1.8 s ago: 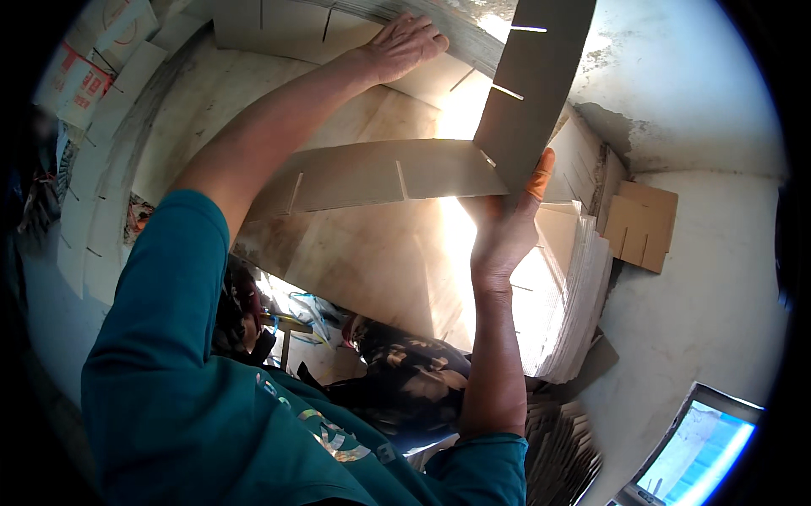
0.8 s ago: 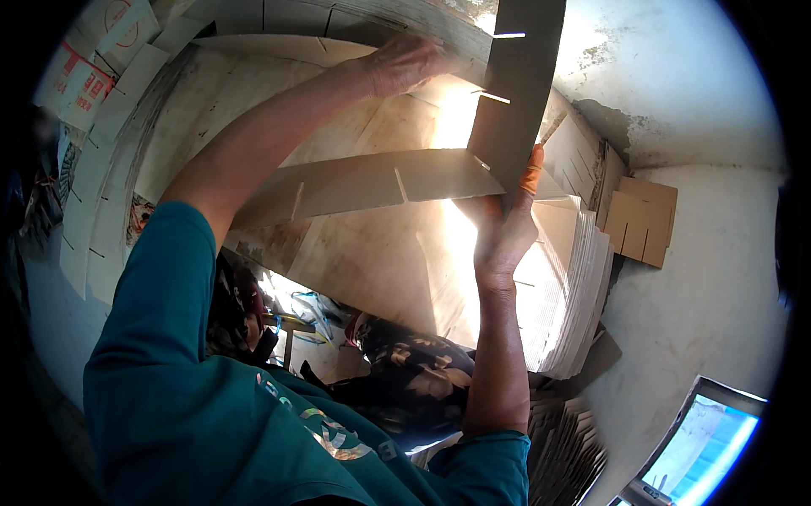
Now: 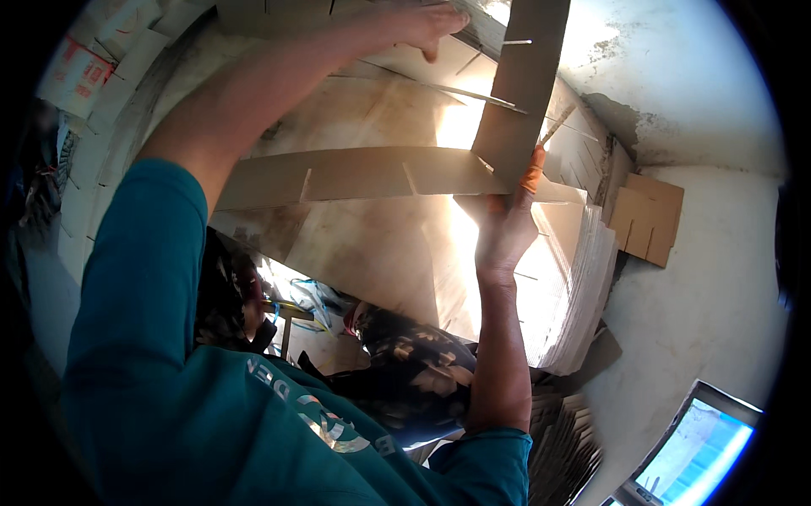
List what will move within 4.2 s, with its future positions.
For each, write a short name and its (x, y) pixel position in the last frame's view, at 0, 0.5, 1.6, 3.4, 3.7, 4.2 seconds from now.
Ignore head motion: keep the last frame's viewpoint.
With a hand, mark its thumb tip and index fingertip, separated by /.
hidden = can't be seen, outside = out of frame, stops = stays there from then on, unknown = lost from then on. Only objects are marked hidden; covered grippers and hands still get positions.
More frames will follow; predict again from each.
short slotted cardboard strip: (520, 104) (509, 108) (517, 151) (478, 238) (478, 238) (483, 231)
long slotted cardboard strip: (374, 172) (370, 180) (372, 225) (350, 262) (337, 260) (340, 263)
long slotted cardboard strip: (380, 78) (382, 96) (359, 146) (317, 259) (317, 259) (310, 171)
long slotted cardboard strip: (323, 15) (323, 15) (360, 47) (330, 153) (330, 153) (348, 125)
left hand: (423, 49)/(470, 15) (440, 29)/(453, 23) (466, 59)/(486, 54) (301, 257)/(310, 245) (322, 207)/(322, 183) (353, 199)/(389, 144)
right hand: (503, 190)/(542, 151) (489, 193)/(531, 154) (517, 227)/(545, 190) (530, 317)/(562, 309) (544, 303)/(573, 291) (493, 276)/(502, 247)

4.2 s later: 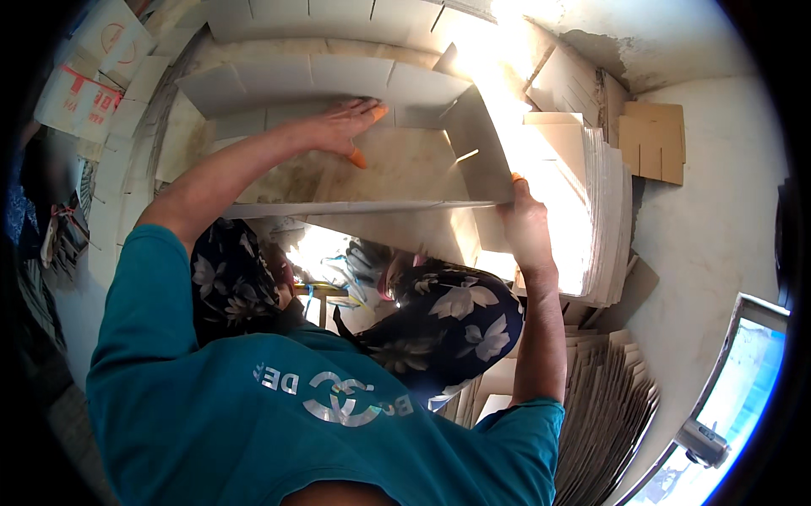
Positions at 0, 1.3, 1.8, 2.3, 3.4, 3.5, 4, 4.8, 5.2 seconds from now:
short slotted cardboard strip: (480, 151) (489, 129) (514, 112) (502, 109) (499, 113) (493, 115) (484, 118) (476, 131) (484, 142)
long slotted cardboard strip: (355, 207) (388, 188) (398, 178) (392, 188) (380, 179) (379, 180) (372, 184) (361, 181) (355, 182)
long slotted cardboard strip: (310, 121) (340, 97) (372, 131) (371, 145) (347, 99) (346, 100) (338, 100) (351, 101) (347, 112)
long slotted cardboard strip: (336, 78) (365, 66) (375, 57) (376, 75) (351, 70) (350, 76) (343, 78) (368, 73) (347, 78)
left hand: (361, 159)/(384, 104) (416, 115)/(428, 97) (436, 99)/(443, 85) (416, 114)/(431, 98) (432, 108)/(447, 107) (432, 112)/(445, 109) (431, 115)/(443, 113) (418, 59)/(419, 30) (304, 72)/(314, 58)
right hand: (506, 202)/(509, 172) (502, 196)/(512, 164) (526, 193)/(546, 149) (515, 193)/(533, 151) (512, 180)/(532, 138) (504, 183)/(522, 138) (499, 181)/(517, 135) (506, 185)/(502, 138) (507, 196)/(509, 153)

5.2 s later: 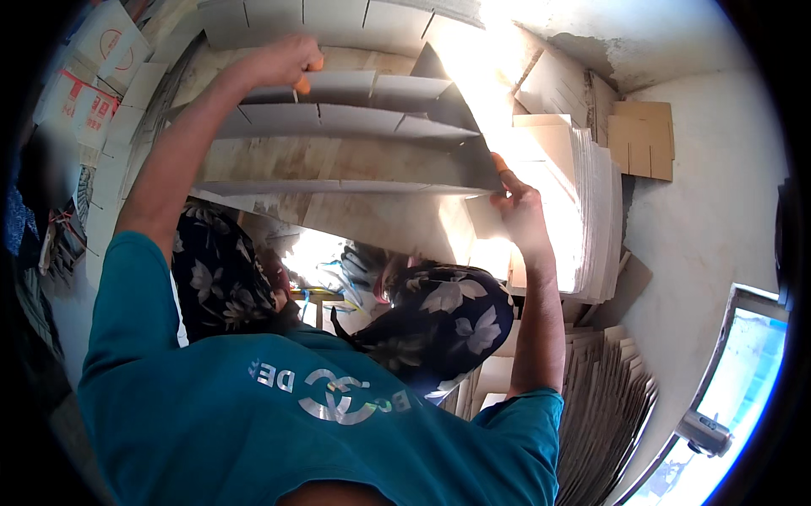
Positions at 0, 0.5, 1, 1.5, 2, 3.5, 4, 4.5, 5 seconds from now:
short slotted cardboard strip: (469, 144) (459, 159) stops
long slotted cardboard strip: (348, 187) (345, 184) (345, 184) (335, 188) (340, 190) (338, 190) (338, 190) (332, 192) (346, 195)
long slotted cardboard strip: (340, 87) (339, 90) (339, 90) (339, 90) (339, 90) (294, 85) (340, 96) (324, 88) (324, 88)
short slotted cardboard strip: hidden (558, 190) (640, 167) (456, 103) (451, 109) (410, 124) (405, 129) (406, 135) (410, 154)
left hand: (298, 82)/(307, 68) (281, 128)/(285, 112) (300, 169)/(303, 131) (330, 183)/(320, 172) (342, 186)/(338, 173) (357, 86)/(360, 69) (353, 81)/(364, 67) (370, 186)/(378, 176) (319, 195)/(325, 162)
right hand: (496, 197)/(497, 156) (549, 247)/(580, 232) (623, 232)/(634, 226) (501, 156)/(505, 117) (488, 149)/(497, 105) (441, 189)/(445, 111) (438, 189)/(425, 112) (445, 199)/(440, 143) (565, 223)/(586, 213)

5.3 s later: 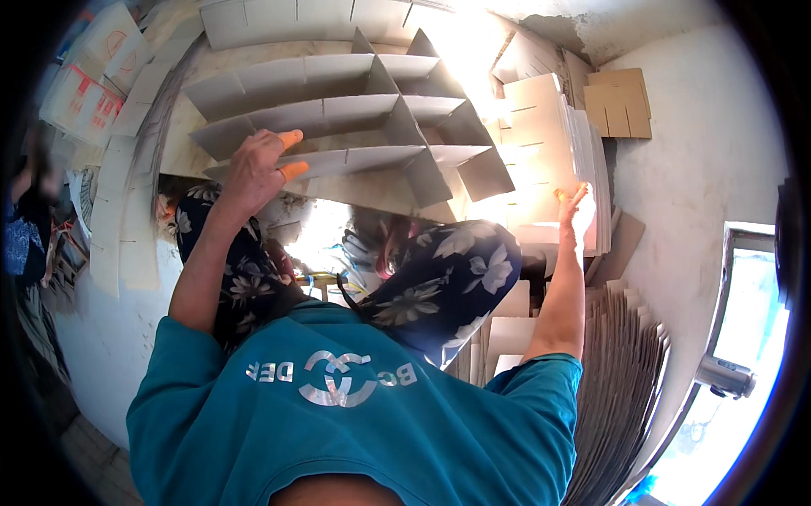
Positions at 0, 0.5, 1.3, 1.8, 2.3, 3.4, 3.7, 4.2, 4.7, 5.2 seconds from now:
long slotted cardboard strip: (346, 161) (346, 161) (325, 159) (333, 160) (336, 159) (337, 161) (308, 162) (283, 168) (281, 166) (371, 157)
short slotted cardboard strip: (541, 145) (583, 83) (350, 84) (326, 103) (322, 122) (302, 115) stops
short slotted cardboard strip: hidden hidden hidden hidden (516, 143) (581, 47) (248, 68) (193, 115) (195, 127) (235, 135)
left hand: (293, 166)/(294, 135) (299, 166)/(295, 137) (308, 163)/(310, 154) (309, 157)/(313, 149) (305, 157)/(309, 140) (247, 174)/(241, 137) (254, 170)/(253, 155) (258, 163)/(255, 154) (260, 160)/(258, 152) (266, 161)/(265, 141)
right hand: (559, 185)/(568, 184) (589, 157)/(590, 158) (410, 132)/(406, 89) (377, 141)/(364, 108) (378, 172)/(365, 137) (591, 131)/(604, 118) (409, 92)/(409, 52) (315, 134)/(303, 72) (308, 147)/(292, 92) (301, 182)/(294, 145)

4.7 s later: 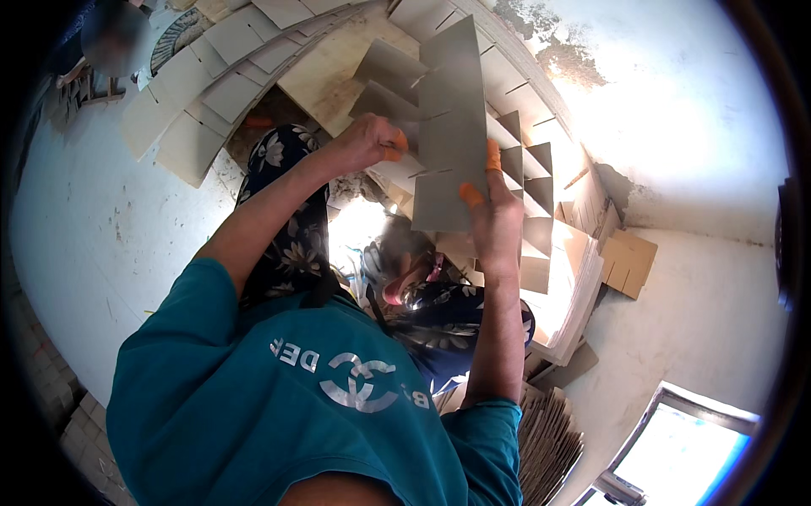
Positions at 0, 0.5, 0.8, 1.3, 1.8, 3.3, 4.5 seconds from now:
short slotted cardboard strip: (540, 195) (540, 195) (535, 170) (533, 229) (557, 114) hidden hidden
long slotted cardboard strip: (403, 171) (475, 216) (446, 196) (449, 154) (412, 56) hidden hidden
long slotted cardboard strip: (399, 110) (399, 110) (463, 146) (461, 138) hidden hidden hidden
long slotted cardboard strip: (400, 71) (400, 71) (455, 100) hidden hidden hidden hidden
short slotted cardboard strip: (450, 120) (423, 133) (423, 165) hidden hidden hidden hidden
short slotted cardboard strip: hidden hidden hidden (568, 272) (568, 272) (588, 256) (600, 164)
long slotted cardboard strip: hidden hidden hidden (483, 69) (483, 69) (483, 69) (475, 102)
left hand: (397, 155)/(398, 148) (398, 159)/(409, 144) (406, 162)/(451, 130) (430, 123)/(472, 107) (380, 71)/(395, 60) (517, 105)/(537, 90) (526, 143)/(524, 143)
right hand: (466, 188)/(488, 144) (419, 198)/(431, 166) (517, 159)/(552, 149) (468, 184)/(491, 165) (532, 189)/(556, 169) (579, 292)/(585, 290) (581, 205)/(599, 196)

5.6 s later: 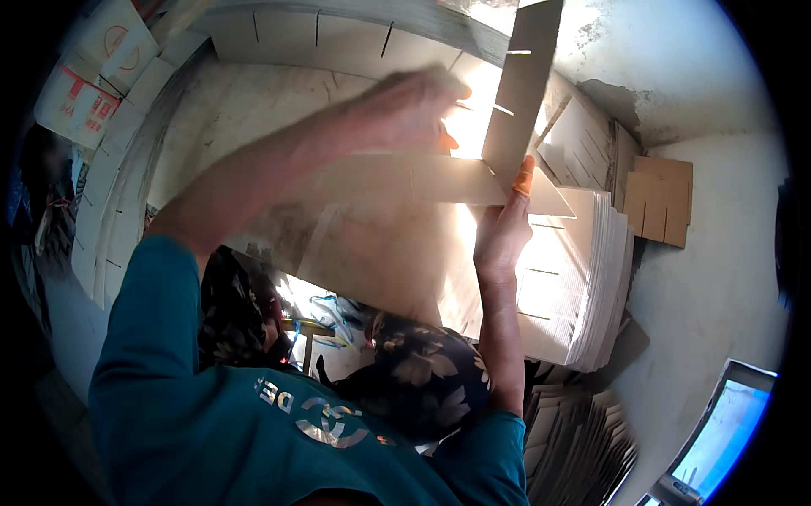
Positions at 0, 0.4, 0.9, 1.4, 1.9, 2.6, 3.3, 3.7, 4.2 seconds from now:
short slotted cardboard strip: (517, 111) (509, 89) (504, 90) (503, 94) (503, 113) (499, 112) (492, 113) (498, 111) (498, 111)
long slotted cardboard strip: (387, 180) (384, 186) (381, 191) (383, 195) (378, 196) (372, 205) (372, 210) stops
long slotted cardboard strip: (361, 46) (361, 46) (327, 33) (330, 49) (357, 75) (368, 133) (366, 140) stops
long slotted cardboard strip: hidden hidden hidden hidden (356, 39) (356, 39) (328, 37) stops
left hand: (439, 138)/(449, 105) (403, 44)/(420, 30) (407, 32)/(411, 29) (398, 58)/(394, 52) (437, 105)/(439, 102) (400, 34)/(409, 8) (400, 45)/(403, 36) (406, 40)/(415, 34) (401, 50)/(412, 38)
right hand: (493, 193)/(533, 159) (488, 182)/(534, 155) (482, 183)/(532, 152) (481, 183)/(531, 152) (479, 192)/(515, 154) (476, 202)/(520, 165) (475, 204)/(516, 167) (478, 205)/(519, 168) (481, 201)/(519, 167)

